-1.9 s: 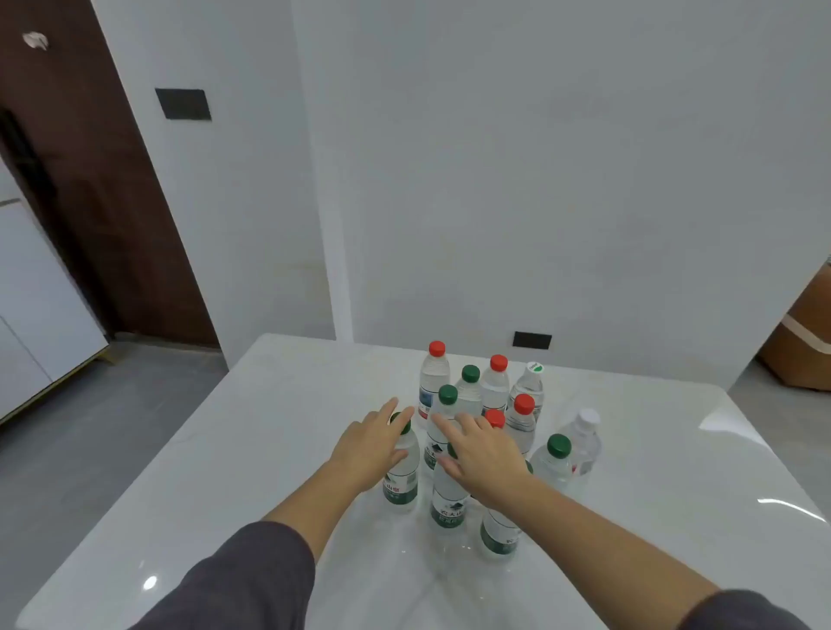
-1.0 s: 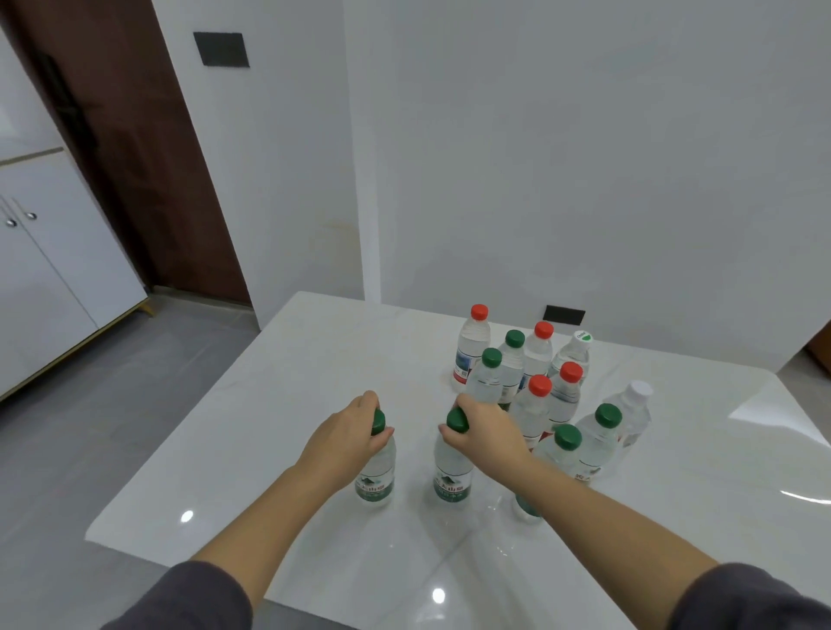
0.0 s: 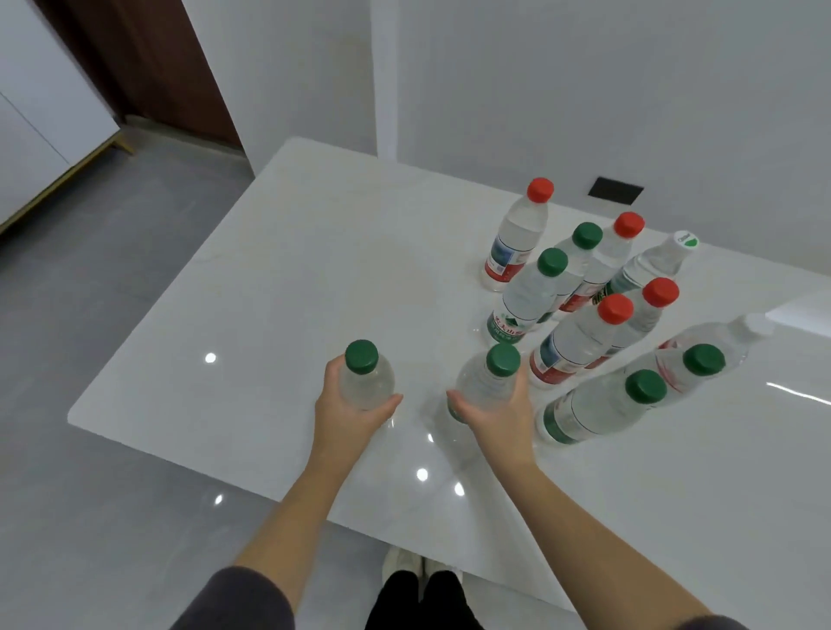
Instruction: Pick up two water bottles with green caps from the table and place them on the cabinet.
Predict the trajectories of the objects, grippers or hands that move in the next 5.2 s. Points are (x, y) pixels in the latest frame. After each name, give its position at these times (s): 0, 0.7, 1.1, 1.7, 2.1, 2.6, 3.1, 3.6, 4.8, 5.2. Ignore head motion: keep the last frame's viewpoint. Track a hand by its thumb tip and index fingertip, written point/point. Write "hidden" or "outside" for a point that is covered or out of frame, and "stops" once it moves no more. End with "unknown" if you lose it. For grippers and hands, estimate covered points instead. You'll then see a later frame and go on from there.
green-capped water bottle: (366, 383) (367, 396) (364, 370) (150, 438) outside outside outside outside outside outside
green-capped water bottle: (483, 386) (485, 385) (530, 339) (438, 333) (158, 350) outside outside outside outside outside
left hand: (401, 397)/(364, 359) (400, 424)/(372, 403) (428, 451)/(378, 426) (322, 538)/(219, 482) outside outside outside outside outside outside
right hand: (446, 391)/(489, 357) (451, 419)/(474, 393) (466, 431)/(485, 386) (385, 473)/(397, 399) (112, 496)/(161, 412) outside outside outside outside outside

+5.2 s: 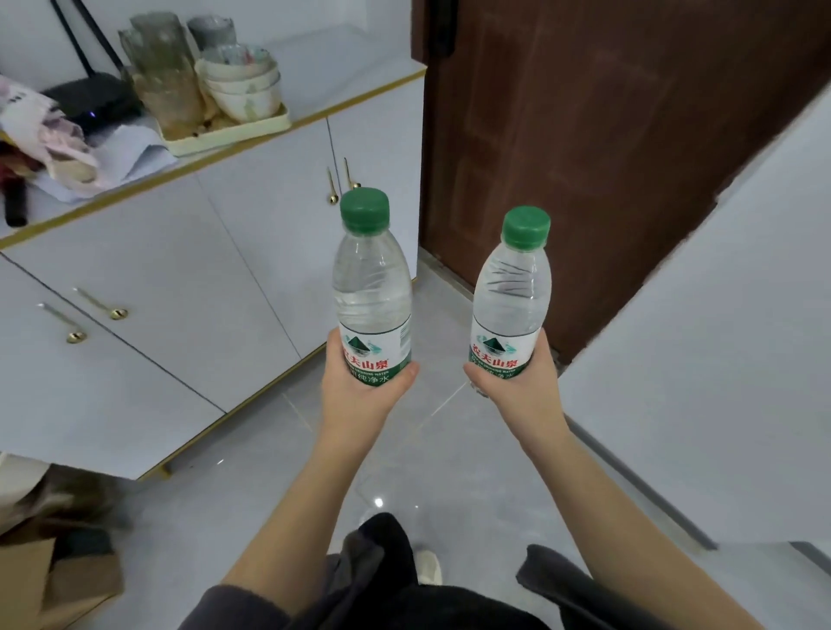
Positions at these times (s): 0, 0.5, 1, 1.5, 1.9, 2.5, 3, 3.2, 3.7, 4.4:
green-capped water bottle: (373, 299) (392, 153) (366, 67) (349, 24) (352, 27) (350, 30) outside outside outside outside
green-capped water bottle: (510, 301) (491, 171) (457, 81) (409, 16) (396, 24) (383, 24) outside outside outside outside
left hand: (419, 368)/(377, 324) (424, 204)/(395, 168) (401, 105)/(370, 87) (383, 54)/(358, 43) (379, 53)/(354, 38) (372, 66)/(355, 45) (349, 37)/(331, 29) (345, 30)/(329, 24) (334, 21)/(317, 18) (333, 23)/(314, 23)
right hand: (464, 366)/(501, 325) (458, 219)/(484, 192) (432, 122)/(451, 98) (399, 57)/(406, 39) (386, 62)/(394, 42) (389, 65)/(392, 43) (359, 35)/(366, 18) (356, 28)/(365, 25) (348, 23)/(349, 29) (345, 23)/(351, 25)

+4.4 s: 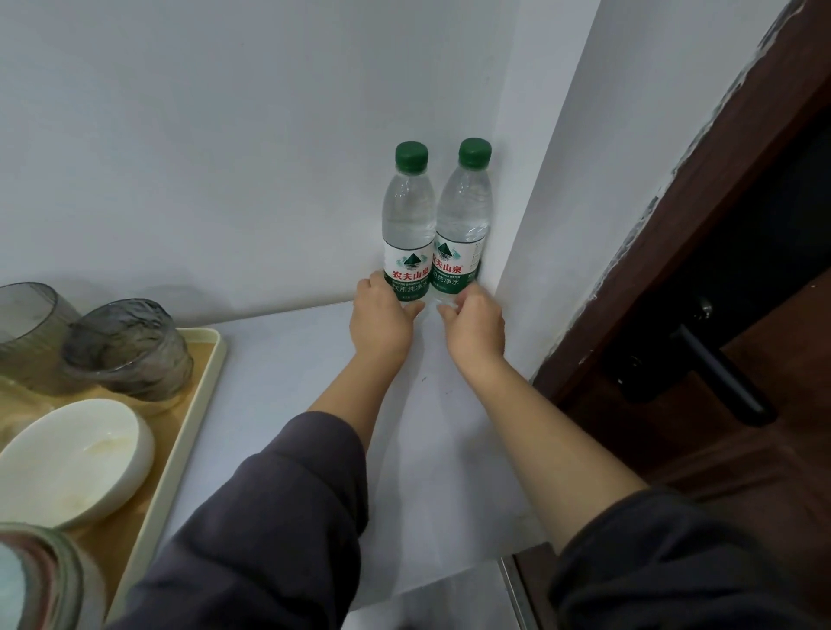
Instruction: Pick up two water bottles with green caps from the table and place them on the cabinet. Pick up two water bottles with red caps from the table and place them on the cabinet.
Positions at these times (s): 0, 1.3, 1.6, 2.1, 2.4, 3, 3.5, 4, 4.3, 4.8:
left hand: (419, 300)/(386, 287) outside outside unknown
right hand: (444, 304)/(456, 304) outside outside unknown

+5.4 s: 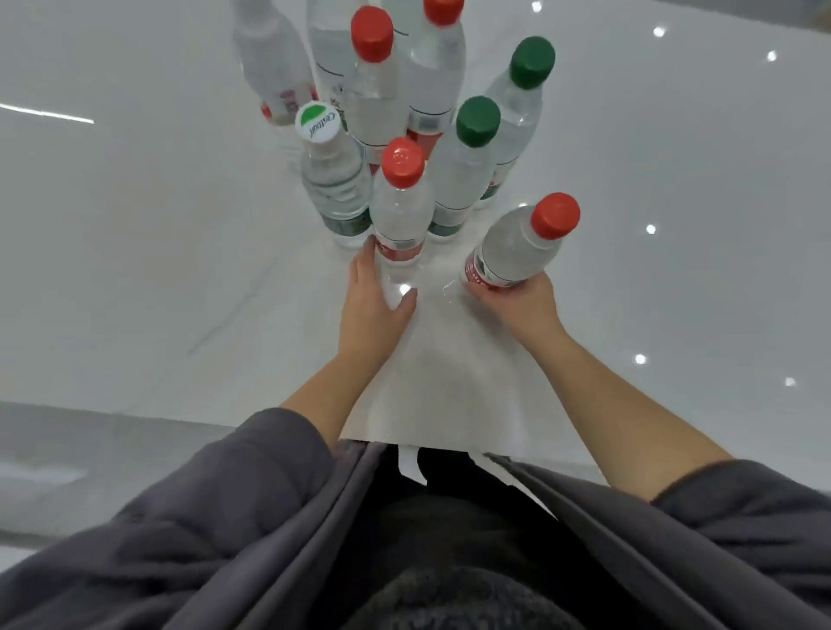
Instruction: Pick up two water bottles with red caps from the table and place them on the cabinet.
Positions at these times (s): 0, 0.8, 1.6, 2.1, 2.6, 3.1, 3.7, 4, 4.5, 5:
red-capped water bottle: (401, 210) (410, 263) (555, 506) outside hidden hidden hidden hidden hidden hidden
red-capped water bottle: (517, 247) (526, 310) (600, 560) outside hidden hidden hidden hidden hidden hidden
left hand: (414, 288)/(370, 237) (419, 302)/(392, 253) (531, 529)/(537, 502) outside unknown
right hand: (465, 281)/(488, 260) (468, 322)/(489, 312) (541, 547)/(558, 538) outside unknown

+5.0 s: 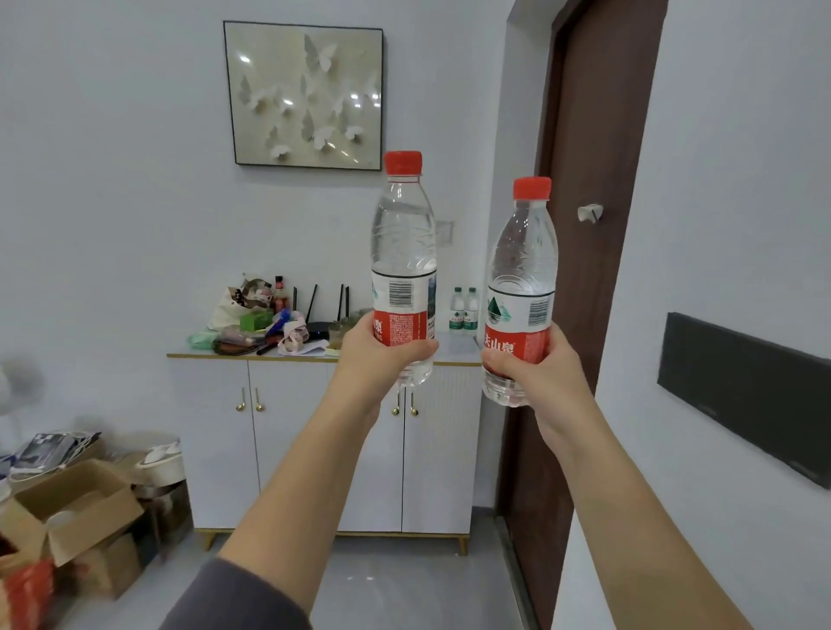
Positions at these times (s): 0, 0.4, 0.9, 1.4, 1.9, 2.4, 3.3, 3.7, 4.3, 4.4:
red-capped water bottle: (404, 270) (390, 266) (391, 293) (419, 282) (428, 305) (431, 314) (431, 306) stops
red-capped water bottle: (519, 294) (467, 278) (452, 303) (464, 290) (459, 308) (454, 318) (445, 308) stops
left hand: (438, 348)/(415, 316) (411, 318)/(396, 297) (407, 331)/(396, 317) (432, 313)/(421, 301) (436, 332)/(427, 324) (437, 341)/(428, 334) (435, 331)/(426, 325) stops
right hand: (483, 352)/(513, 314) (438, 320)/(458, 294) (432, 334)/(450, 314) (449, 314)/(462, 300) (448, 330)/(460, 320) (445, 341)/(457, 333) (440, 329)/(451, 328) stops

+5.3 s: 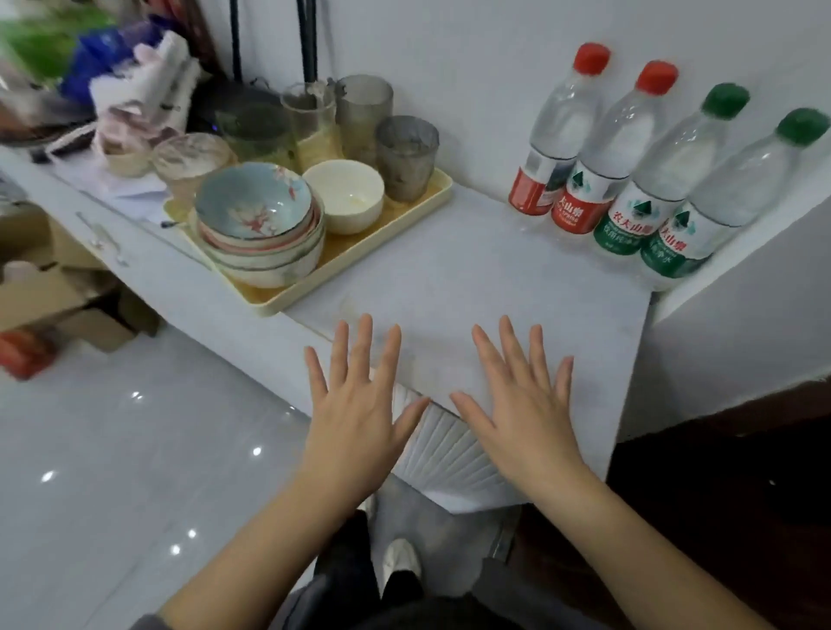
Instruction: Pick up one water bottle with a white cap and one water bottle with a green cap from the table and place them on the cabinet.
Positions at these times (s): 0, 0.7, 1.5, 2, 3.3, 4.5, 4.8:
left hand: (426, 390)/(393, 332) outside outside outside unknown
right hand: (456, 383)/(479, 319) outside/(213, 561) outside outside unknown

